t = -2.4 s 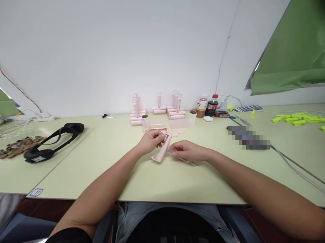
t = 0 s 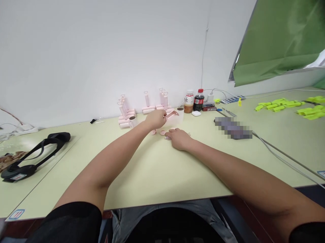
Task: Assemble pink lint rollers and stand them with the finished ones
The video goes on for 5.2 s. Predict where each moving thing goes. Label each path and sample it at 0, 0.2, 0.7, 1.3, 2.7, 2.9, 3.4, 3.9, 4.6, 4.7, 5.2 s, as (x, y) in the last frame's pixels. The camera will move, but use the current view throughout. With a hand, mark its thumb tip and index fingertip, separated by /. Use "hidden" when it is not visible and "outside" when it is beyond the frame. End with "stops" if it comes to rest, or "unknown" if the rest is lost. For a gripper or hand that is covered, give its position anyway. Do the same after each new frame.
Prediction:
pink roller frame: (171, 113) (173, 124) (175, 128) (174, 128) (168, 128) stops
translucent roller handle: (168, 138) (169, 139) (169, 139) (169, 138) (166, 135) (166, 134) (165, 133) (157, 141) (150, 140) (151, 139) (148, 142)
pink hanging loop plug: hidden hidden hidden hidden hidden hidden hidden hidden (164, 144) (164, 144) (161, 151)
left hand: (165, 118)/(165, 120) (166, 128)/(166, 125) (167, 131)/(168, 128) (166, 134)/(165, 133) (160, 149)/(162, 151) (159, 148)/(160, 152) (150, 142)/(152, 142) (157, 141)/(158, 142) (158, 137)/(156, 145) (156, 136)/(154, 144) (153, 137)/(153, 144)
right hand: (172, 140)/(165, 136) (172, 141)/(166, 137) (173, 142)/(166, 137) (174, 141)/(166, 135) (169, 139)/(165, 133) (168, 138)/(167, 133) (168, 136)/(167, 133) (159, 145)/(157, 140) (157, 148)/(162, 148) (157, 151)/(163, 151) (156, 159)/(163, 161)

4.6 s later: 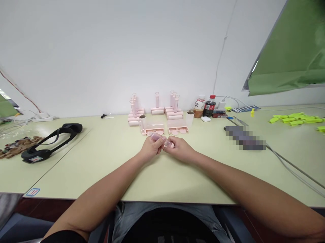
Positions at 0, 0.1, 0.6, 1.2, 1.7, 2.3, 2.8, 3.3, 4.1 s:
translucent roller handle: (159, 139) (159, 139) (158, 141) (157, 140) (158, 142) (162, 146) (178, 136) (193, 122) (192, 122)
pink hanging loop plug: (171, 144) (171, 145) (169, 151) (182, 129) (199, 129) (192, 130) stops
left hand: (167, 137)/(164, 145) (165, 135)/(162, 144) (163, 136)/(161, 143) (159, 133)/(159, 141) (163, 136)/(161, 143) (168, 142)/(161, 149) (175, 149)/(172, 150) (173, 152)/(171, 154) (174, 153)/(171, 156)
right hand: (164, 148)/(169, 148) (164, 150)/(170, 151) (164, 158)/(170, 161) (180, 134)/(180, 134) (197, 129)/(197, 127) (192, 127)/(192, 123) (181, 126)/(181, 125) (193, 118)/(195, 118) (171, 133)/(169, 132)

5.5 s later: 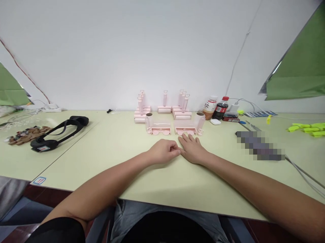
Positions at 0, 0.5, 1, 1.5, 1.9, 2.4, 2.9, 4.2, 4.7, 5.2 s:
pink roller frame: (165, 107) (165, 107) (165, 107) (194, 111) (171, 135) (152, 129) (157, 132) (167, 154) (170, 155) (168, 152)
translucent roller handle with loop: (165, 99) (165, 99) (166, 99) (177, 98) (151, 129) (138, 123) (143, 124) hidden hidden hidden
translucent roller cover: (164, 110) (164, 110) (165, 111) (199, 120) (180, 138) (185, 139) (186, 137) stops
white adhesive roll: hidden hidden hidden (196, 120) (179, 137) (157, 129) (162, 133) (176, 152) (176, 154) (176, 151)
left hand: (180, 151)/(176, 154) (163, 97)/(165, 87) (164, 96)/(164, 96) (158, 79)/(155, 80) (175, 133)/(176, 135) (152, 122)/(153, 124) (159, 125)/(159, 128) (176, 161)/(170, 152) (180, 161)/(170, 154) (179, 156)/(168, 152)
right hand: (176, 147)/(178, 137) (175, 154)/(173, 143) (175, 151)/(171, 144) (188, 124)/(187, 118) (175, 145)/(175, 135) (190, 144)/(186, 132) (190, 134)/(189, 128) (173, 160)/(170, 151) (170, 162)/(171, 154) (172, 157)/(170, 150)

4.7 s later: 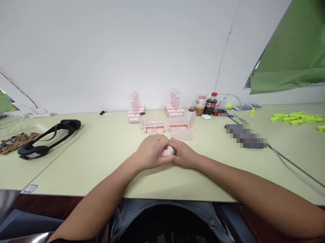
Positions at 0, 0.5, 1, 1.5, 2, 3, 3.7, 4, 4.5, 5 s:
pink roller frame: (165, 152) (163, 150) (165, 152) (164, 149) (164, 151) (164, 148) (165, 141) (166, 139) (167, 134) (165, 137)
white adhesive roll: (170, 151) (170, 148) (171, 149) (169, 146) (171, 148) (169, 148) (170, 144) (170, 146) (172, 139) (171, 140)
left hand: (174, 157)/(164, 151) (172, 152)/(162, 149) (174, 155)/(163, 152) (171, 148)/(163, 148) (173, 152)/(162, 151) (162, 151)/(165, 149) (159, 146)/(166, 141) (159, 147)/(167, 143) (172, 135)/(171, 131) (168, 131)/(169, 132)
right hand: (165, 159)/(166, 151) (166, 154)/(164, 147) (168, 155)/(165, 148) (168, 153)/(164, 148) (169, 155)/(164, 150) (170, 153)/(167, 149) (170, 150)/(164, 141) (169, 152)/(163, 142) (168, 148)/(169, 141) (168, 149)/(169, 141)

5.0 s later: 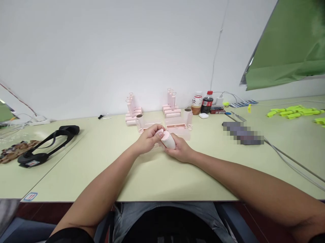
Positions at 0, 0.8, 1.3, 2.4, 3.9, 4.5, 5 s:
pink roller frame: (162, 138) (161, 145) (152, 154) stops
white adhesive roll: (169, 140) (173, 136) (169, 138) (170, 141) (158, 131) (163, 137) (180, 138)
round pink end cap: (165, 136) (173, 129) (164, 132) (160, 138) (179, 147) hidden hidden
left hand: (164, 132)/(166, 132) (161, 132)/(161, 132) (157, 139)/(153, 142) (160, 141)/(164, 136) (158, 130)/(154, 124) (163, 136)/(160, 130) (178, 147)/(176, 132)
right hand: (167, 149)/(167, 142) (166, 144)/(167, 137) (167, 145)/(167, 139) (169, 149)/(166, 142) (186, 152)/(176, 149) (183, 153)/(169, 151) (181, 145)/(180, 135)

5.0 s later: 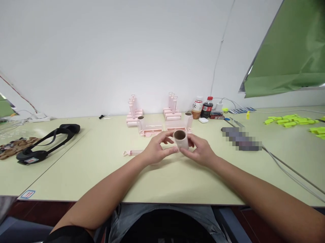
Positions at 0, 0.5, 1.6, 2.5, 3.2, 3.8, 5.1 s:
pink roller frame: (152, 155) (152, 154) (182, 159) (175, 166) (181, 141) (180, 143) (182, 143)
translucent roller handle with loop: (134, 153) (138, 154) (169, 157) (170, 161) (153, 145) stops
white adhesive roll: (181, 141) (198, 133) stops
left hand: (178, 149)/(177, 135) (149, 152)/(149, 148) (173, 159)/(173, 155) (177, 169)/(169, 162) (154, 150)/(149, 148) stops
right hand: (181, 148)/(181, 138) (195, 138)/(197, 134) (179, 157)/(181, 167) (177, 165)/(178, 168) (187, 142)/(189, 145) (185, 143)/(185, 144) (180, 152)/(178, 153)

